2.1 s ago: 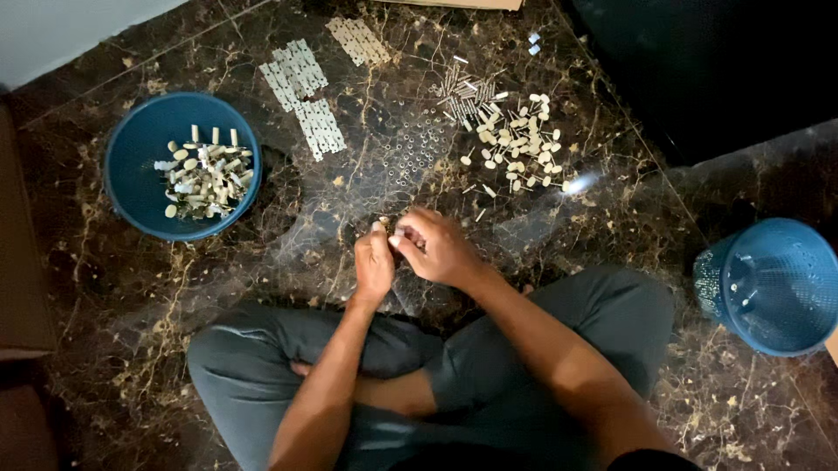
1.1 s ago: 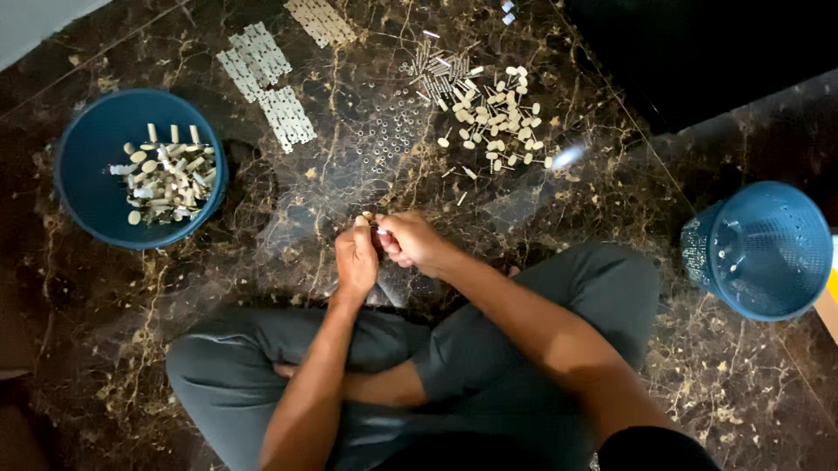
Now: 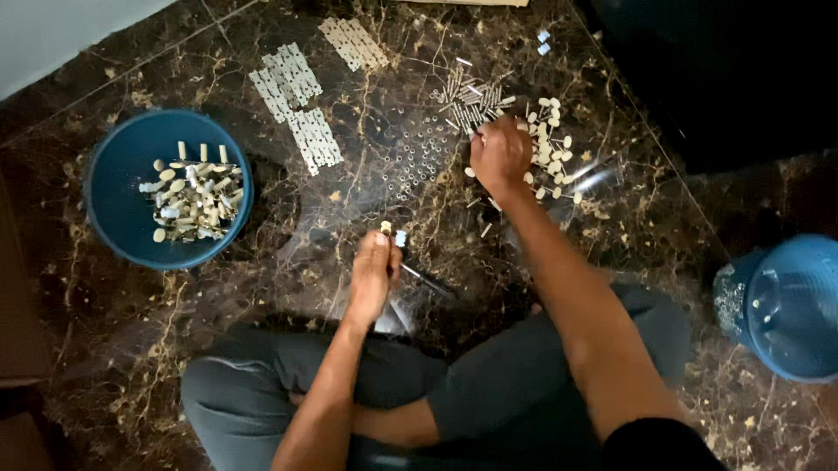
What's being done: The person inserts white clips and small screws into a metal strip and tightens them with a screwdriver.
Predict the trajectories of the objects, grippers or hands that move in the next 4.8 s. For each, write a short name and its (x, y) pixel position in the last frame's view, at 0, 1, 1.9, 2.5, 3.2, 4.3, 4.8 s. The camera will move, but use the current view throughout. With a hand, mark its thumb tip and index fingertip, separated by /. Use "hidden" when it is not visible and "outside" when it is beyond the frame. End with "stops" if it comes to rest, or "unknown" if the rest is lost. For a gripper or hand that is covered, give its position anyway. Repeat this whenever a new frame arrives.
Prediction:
brass metal strip: (386, 235) (379, 262) (392, 252) (401, 250) (408, 254) (405, 247) (399, 241)
white plastic clip: (401, 238) (370, 253) (398, 251) (412, 257) (422, 256) (421, 251) (415, 243)
cream-headed metal peg: hidden (409, 258) (403, 245) (402, 242) (408, 244) (406, 238) (400, 233)
left hand: (382, 231)/(400, 256) (379, 259)/(394, 238) (389, 252)/(396, 238) (395, 253)/(396, 238) (406, 259)/(410, 238) (407, 257)/(420, 240) (400, 252)/(408, 231)
right hand: (476, 135)/(481, 136) (415, 261)/(408, 253) (410, 243)/(401, 239) (408, 244)/(404, 237) (417, 249)/(406, 239) (423, 241)/(407, 218) (521, 49)/(519, 42)

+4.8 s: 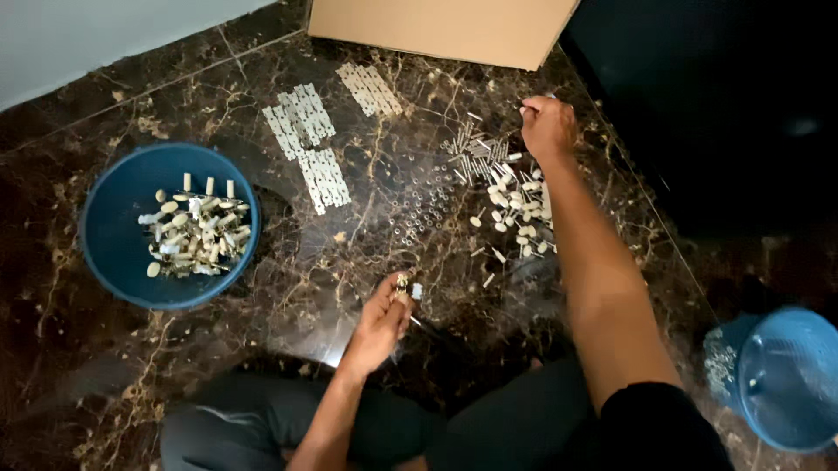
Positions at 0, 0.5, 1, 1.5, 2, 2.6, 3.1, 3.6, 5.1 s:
brass metal strip: (401, 288) (396, 288) (390, 284) (387, 288) (384, 286) (385, 286) (394, 288) (393, 291) (380, 282)
black-handled screwdriver: (435, 335) (435, 335) (435, 335) (435, 335) (435, 335) (435, 335) (435, 335) (435, 335) (423, 274)
white plastic clip: (416, 290) (412, 290) (405, 283) (398, 288) hidden hidden hidden hidden (395, 279)
cream-headed metal peg: (402, 280) (396, 279) (390, 275) (385, 279) (381, 279) (380, 279) (392, 281) hidden hidden
left hand: (401, 300)/(410, 278) (397, 296)/(392, 269) (388, 297)/(394, 270) (392, 297)/(390, 274) (389, 299)/(383, 273) (389, 303)/(375, 269) (393, 304)/(395, 280) (397, 298)/(401, 281) (377, 294)/(381, 281)
right hand: (525, 108)/(523, 101) (519, 116)/(515, 116) (420, 280)/(411, 277) (395, 291)/(383, 289) (391, 294)/(380, 292) (391, 292)/(384, 293) (396, 299)/(396, 289) (397, 291)/(393, 283) (434, 284)/(417, 269)

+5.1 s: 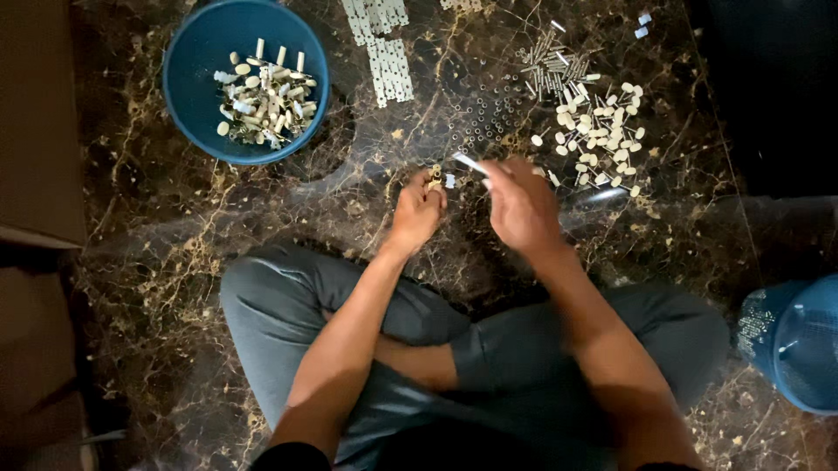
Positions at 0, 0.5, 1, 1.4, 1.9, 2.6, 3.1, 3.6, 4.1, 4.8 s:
black-handled screwdriver: (484, 170) (473, 183) (470, 185) (470, 186) (467, 192) stops
left hand: (431, 191)/(435, 181) (433, 197)/(438, 179) (435, 195)/(434, 178) (432, 192)/(433, 175) (430, 193)/(416, 164) stops
right hand: (493, 182)/(478, 166) (486, 197)/(468, 182) (484, 201)/(466, 184) (482, 199)/(464, 180) (477, 208)/(465, 190) (463, 198)/(470, 181) (466, 195)/(474, 187) (469, 193)/(465, 184) (461, 202)/(470, 185) (465, 202)/(472, 186)

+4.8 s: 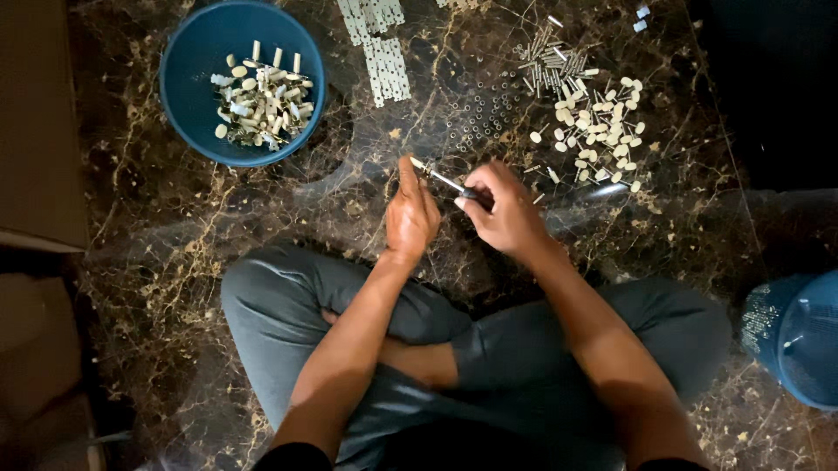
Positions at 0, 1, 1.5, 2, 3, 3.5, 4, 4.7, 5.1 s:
brass metal strip: (420, 173) (424, 173) (421, 172) (421, 174) (415, 183) (421, 185) (421, 178) (437, 171) (433, 158)
black-handled screwdriver: (465, 191) (465, 194) (464, 189) (463, 193) (464, 210) (460, 212) (463, 213) (472, 219) (472, 219)
white plastic clip: hidden hidden hidden hidden (428, 160) (438, 164) (435, 165) (451, 163) (447, 143)
cream-headed metal peg: (416, 162) (421, 164) (419, 163) (419, 165) (412, 153) (423, 154) (422, 156) (439, 152) (432, 136)
left hand: (425, 194)/(409, 166) (425, 189)/(410, 159) (425, 191)/(406, 165) (424, 190)/(408, 165) (415, 170)/(424, 166) (424, 169)/(428, 162) (422, 172)/(429, 176) (439, 167)/(443, 173) (441, 168)/(438, 153)
right hand: (463, 200)/(470, 184) (456, 207)/(467, 182) (463, 195)/(470, 182) (461, 196)/(457, 189) (464, 213)/(463, 201) (466, 220)/(460, 207) (455, 219)/(464, 204) (654, 25)/(646, 20) (634, 37)/(634, 37)

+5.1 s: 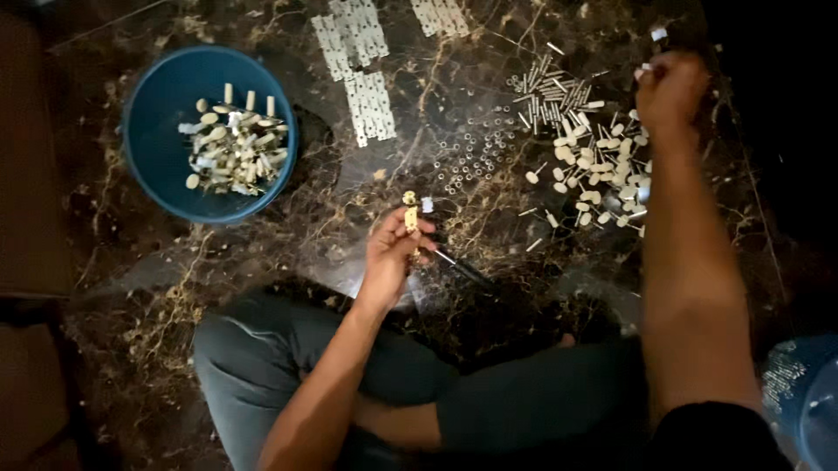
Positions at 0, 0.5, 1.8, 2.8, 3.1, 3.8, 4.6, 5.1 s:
brass metal strip: (411, 221) (410, 222) (415, 244) (421, 250) (405, 242) (410, 238) (415, 222) (414, 216)
white plastic clip: (427, 204) (431, 212) (437, 240) (441, 247) (423, 235) (428, 233) (432, 208) (430, 204)
white plastic clip: (646, 68) (647, 95) (424, 268) (433, 265) (417, 264) (423, 261) (434, 233) (433, 227)
cream-headed metal peg: (410, 198) (410, 200) (422, 223) (426, 231) (408, 222) (412, 219) (413, 200) (412, 196)
left hand: (420, 233)/(416, 216) (411, 239)/(422, 215) (409, 269)/(416, 259) (409, 257)/(425, 257) (395, 249)/(412, 245) (398, 250)/(416, 245) (422, 249)/(418, 240) (417, 239)/(417, 233)
right hand: (645, 69)/(645, 70) (655, 101)/(642, 97) (432, 275)/(418, 266) (435, 261)/(436, 254) (420, 271)/(415, 266) (426, 266)/(427, 259) (640, 40)/(629, 38) (617, 33)/(613, 33)

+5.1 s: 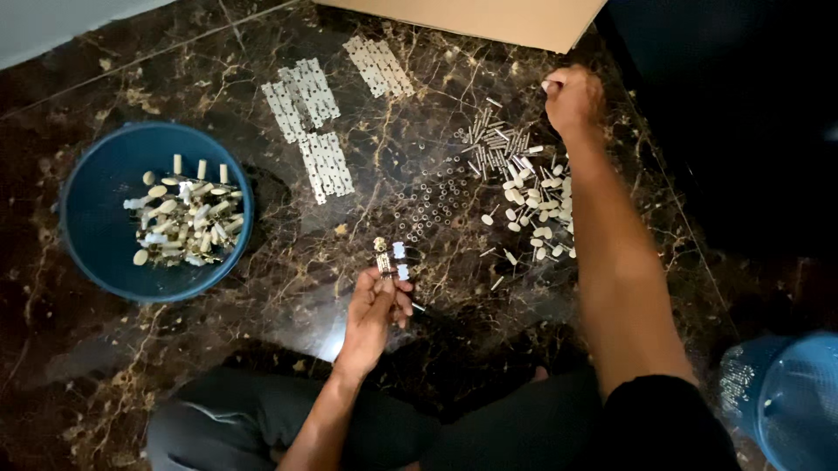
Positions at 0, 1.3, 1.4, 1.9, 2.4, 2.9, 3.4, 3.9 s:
brass metal strip: (384, 263) (385, 268) (392, 272) (400, 282) (398, 286) (388, 282) (391, 315) (382, 316)
white plastic clip: (398, 250) (402, 254) (409, 260) (419, 267) (414, 272) (405, 274) (395, 302) (380, 305)
white plastic clip: (403, 272) (403, 278) (408, 282) (405, 287) (402, 292) (399, 297) (390, 328) (380, 332)
cream-headed metal peg: (380, 243) (385, 246) (392, 250) (402, 259) (400, 260) (391, 262) (410, 288) (402, 289)
cream-headed metal peg: (509, 256) (509, 256) (509, 256) (509, 256) (509, 256) (493, 267) (468, 283) (405, 336)
left hand: (389, 285)/(388, 279) (383, 289)/(393, 286) (390, 297)/(395, 290) (398, 295)/(410, 300) (383, 285)/(397, 301) (380, 288)/(392, 300) (387, 309)/(393, 310) (380, 312)/(394, 307)
right hand: (548, 82)/(545, 82) (412, 297)/(413, 291) (410, 300)/(408, 295) (404, 297)/(397, 293) (400, 300)/(395, 293) (505, 259)/(512, 252) (473, 285)/(465, 283) (416, 334)/(406, 331)

